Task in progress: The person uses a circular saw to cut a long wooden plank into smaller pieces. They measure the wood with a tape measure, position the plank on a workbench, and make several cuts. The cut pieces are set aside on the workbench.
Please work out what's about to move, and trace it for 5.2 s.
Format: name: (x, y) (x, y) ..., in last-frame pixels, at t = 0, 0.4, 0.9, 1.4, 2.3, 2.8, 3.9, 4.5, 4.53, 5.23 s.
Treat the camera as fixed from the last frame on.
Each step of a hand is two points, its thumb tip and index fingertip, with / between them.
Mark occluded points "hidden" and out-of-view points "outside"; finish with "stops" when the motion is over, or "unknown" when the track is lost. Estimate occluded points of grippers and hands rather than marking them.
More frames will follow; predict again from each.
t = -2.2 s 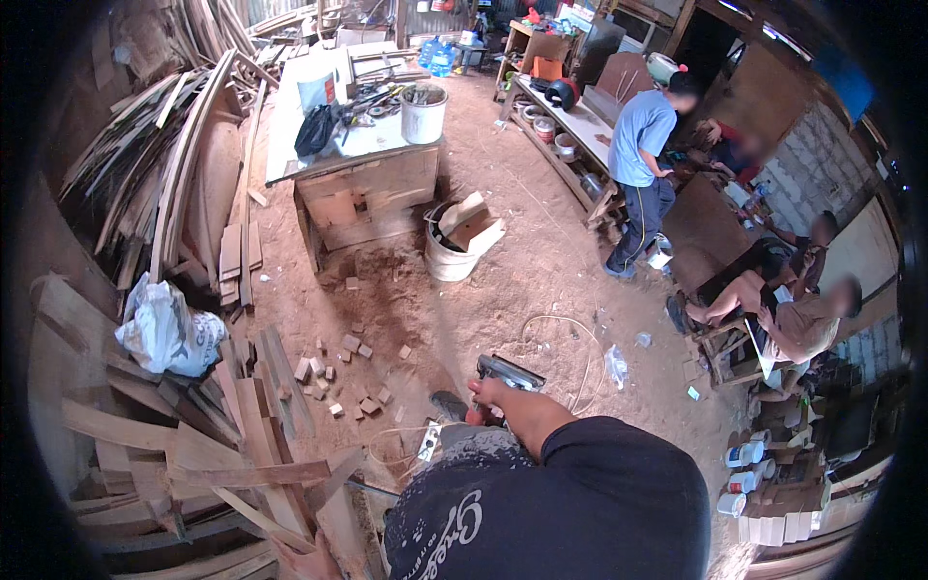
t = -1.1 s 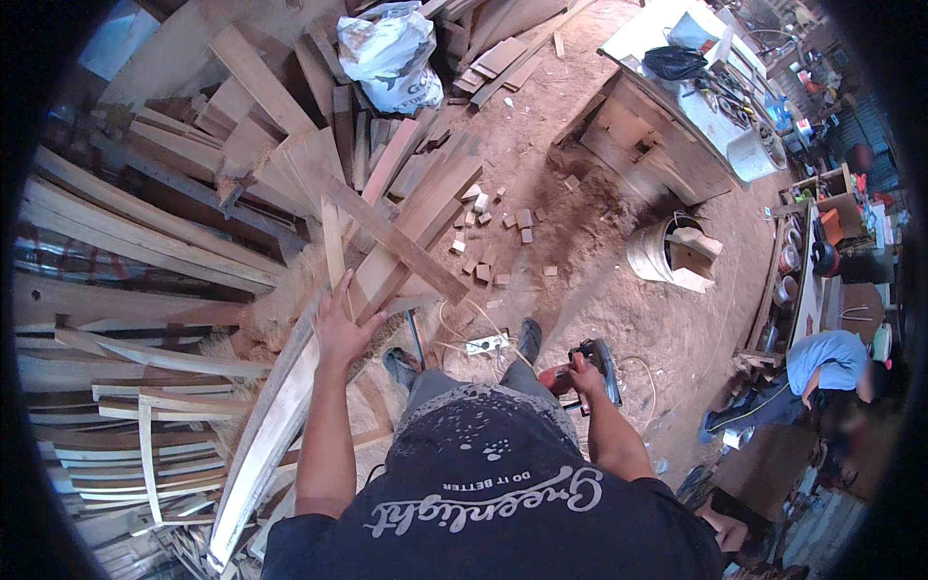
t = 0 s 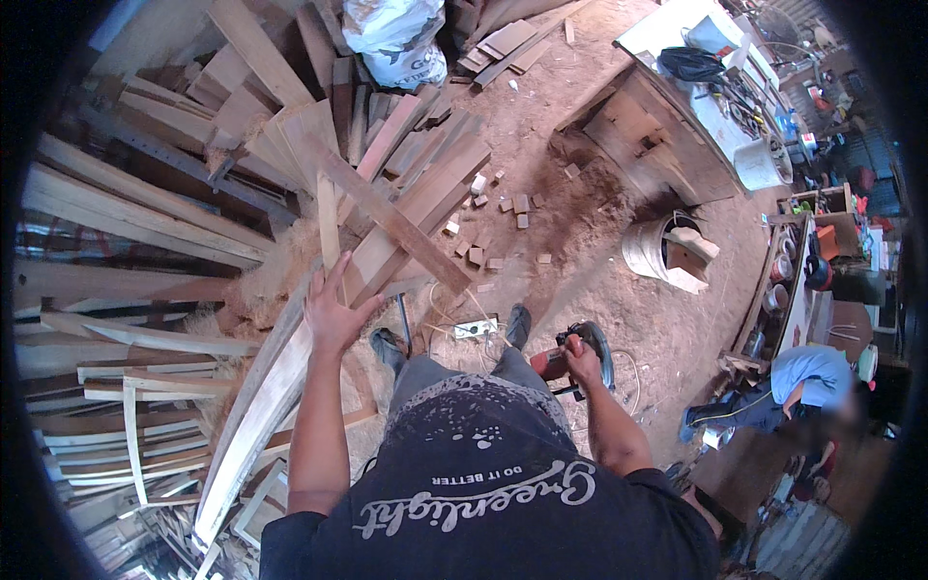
red circular saw: (576, 360) (581, 308) (504, 260) (465, 246) (454, 244) (456, 243) (451, 238) (447, 239) (447, 237) (438, 230)
wooden cutting guide with diagonal brace: (374, 215) (378, 209) (364, 197) (356, 191) (356, 194) (353, 192) stops
right hand: (564, 350)/(574, 346) (586, 322)/(592, 315) (512, 271)/(523, 258) (477, 256)/(489, 243) (474, 249)/(479, 236) (479, 248)/(483, 235) (472, 239)/(477, 229) (469, 238)/(467, 227) (469, 237)/(467, 227) (457, 228)/(460, 222)

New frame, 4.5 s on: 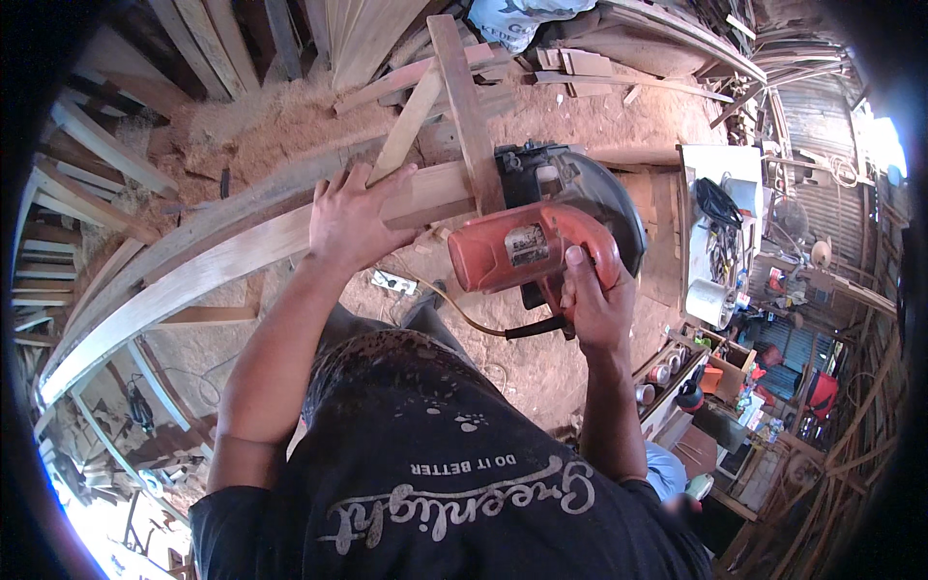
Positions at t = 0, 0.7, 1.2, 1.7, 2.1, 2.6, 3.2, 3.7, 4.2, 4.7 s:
red circular saw: (545, 232) (544, 221) (544, 212) (541, 202) (537, 192) (540, 185) (533, 165) (580, 258) (557, 323) (523, 323)
wooden cutting guide with diagonal brace: (458, 112) (458, 108) (458, 104) (457, 101) (456, 97) (453, 93) (433, 78) (440, 91) (422, 77) (230, 120)
left hand: (409, 231)/(412, 167) (411, 232)/(413, 166) (415, 231)/(413, 167) (412, 230)/(412, 166) (408, 229)/(411, 166) (407, 229)/(409, 166) (406, 225)/(405, 161) (406, 219)/(404, 150) (378, 221)/(355, 141) (248, 152)/(240, 145)
right hand: (572, 250)/(567, 237) (572, 237)/(565, 228) (568, 228)/(563, 213) (568, 216)/(561, 213) (566, 205)/(558, 203) (563, 197)/(555, 185) (547, 146)/(537, 144) (600, 257)/(590, 245) (578, 311)/(573, 308) (523, 308)/(527, 307)

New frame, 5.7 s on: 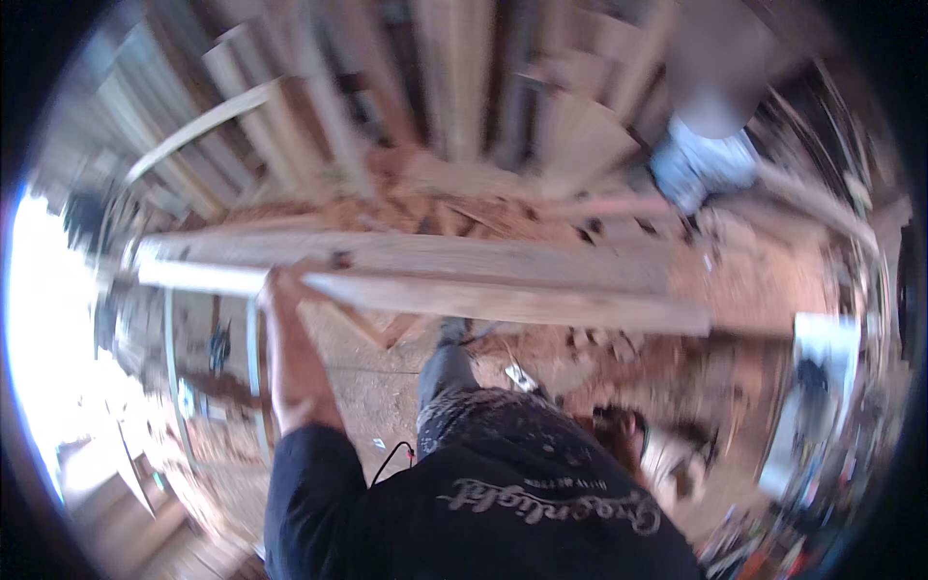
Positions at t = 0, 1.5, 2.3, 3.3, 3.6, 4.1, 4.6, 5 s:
red circular saw: (615, 432) (616, 431) (596, 435) (583, 444) (583, 449) (565, 470) (537, 491) (549, 473)
long pale wooden plank: (370, 291) outside (717, 453) (578, 319) (532, 291) (566, 287) stops
left hand: (293, 258)/(282, 260) (113, 349)/(94, 330) (493, 359)/(484, 284) (339, 271)/(351, 237) (292, 262)/(307, 231) (387, 201)/(381, 191) (446, 271)/(438, 271) (449, 235)/(440, 236)
right hand: (606, 429)/(615, 414) (604, 416)/(606, 421) (587, 423)/(593, 433) (570, 429)/(575, 437) (568, 439)/(576, 444) (554, 461)/(563, 465) (529, 482)/(538, 490) (533, 468)/(540, 479)

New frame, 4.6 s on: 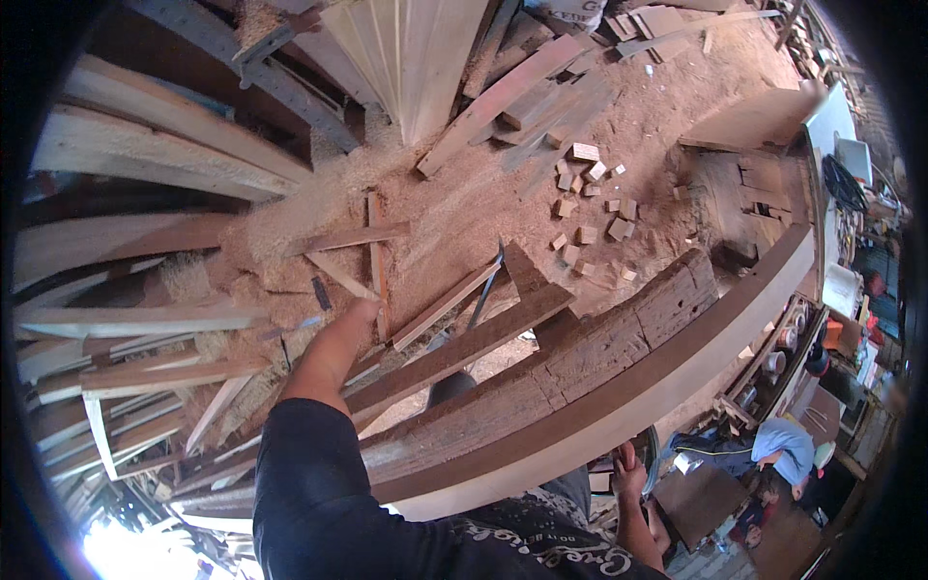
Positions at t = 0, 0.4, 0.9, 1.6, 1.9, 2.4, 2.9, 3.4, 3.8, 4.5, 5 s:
red circular saw: (626, 461) (628, 439) (647, 413) (652, 417) (646, 420) (647, 432) (647, 434) stops
wooden cutting guide with diagonal brace: (362, 254) (344, 240) (385, 278) (686, 233) (691, 235) (642, 292) (648, 316) (623, 318) (628, 327) (630, 326) (640, 329)
left hand: (384, 307)/(377, 311) (353, 276)/(346, 281) (314, 417)/(267, 417) (581, 389)/(586, 363) (615, 384)/(640, 317) (571, 427)/(584, 373) (587, 430)/(587, 368) (567, 429)/(552, 365) (573, 433)/(556, 372) (575, 433)/(560, 370) (582, 430)/(584, 368)
right hand: (614, 460)/(627, 457) (611, 447)/(622, 446) (628, 422)/(633, 417) (637, 408)/(640, 407) (634, 409)/(637, 407) (637, 425)/(638, 425) (636, 431)/(636, 432) (630, 437)/(633, 434) stops

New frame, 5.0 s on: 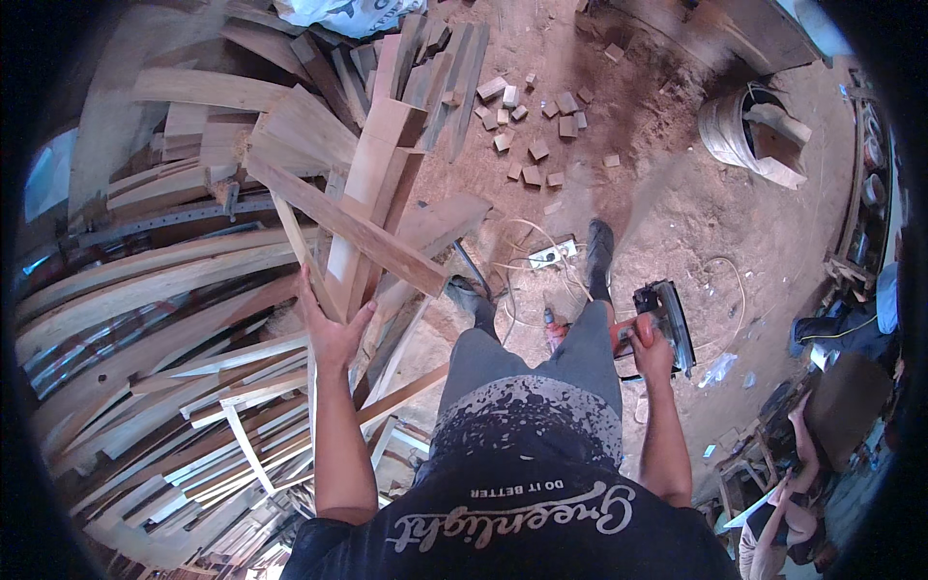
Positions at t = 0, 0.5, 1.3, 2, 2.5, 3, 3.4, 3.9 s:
red circular saw: (655, 329) (661, 321) (459, 254) (410, 242) (397, 253) (402, 249) (391, 257) (399, 249)
wooden cutting guide with diagonal brace: (336, 228) (334, 216) (331, 192) (314, 195) (310, 197) stops
left hand: (373, 306)/(305, 265) (380, 299)/(307, 257) (389, 287)/(320, 247) stops
right hand: (630, 333)/(646, 329) (643, 319)/(660, 315) (479, 310)/(511, 261) (424, 271)/(447, 238) (406, 268)/(423, 240) (416, 256)/(427, 241) (394, 270)/(410, 234) (410, 257)/(424, 240)

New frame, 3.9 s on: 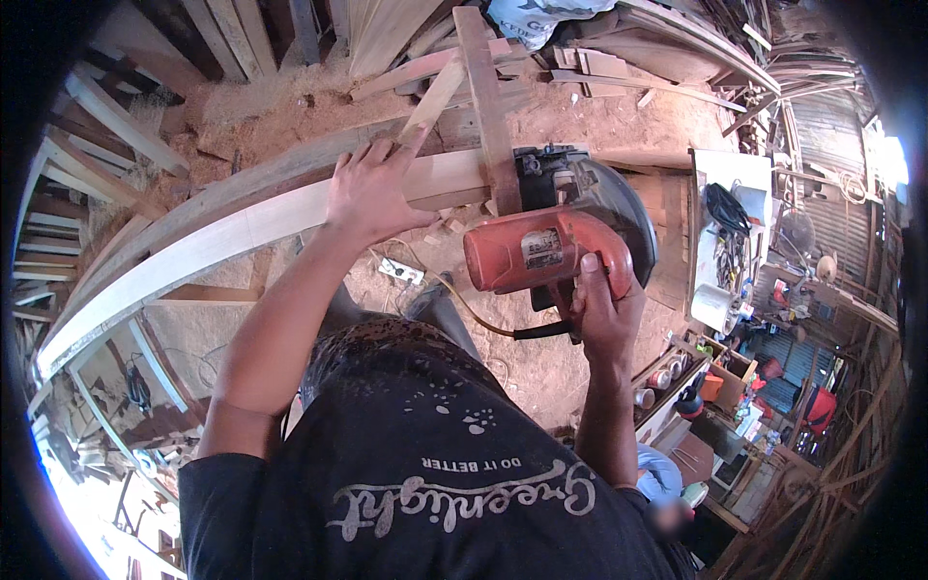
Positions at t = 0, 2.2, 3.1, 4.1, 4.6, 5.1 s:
red circular saw: (558, 236) (560, 225) (558, 220) (556, 192) (552, 181) (552, 165)
wooden cutting guide with diagonal brace: (480, 104) (480, 101) (477, 97) (473, 84) (471, 74) (465, 67)
right hand: (588, 258)/(583, 252) (589, 242)/(579, 244) (587, 233)/(579, 234) (581, 201)/(573, 194) (578, 196)/(571, 189) (568, 153)/(560, 150)

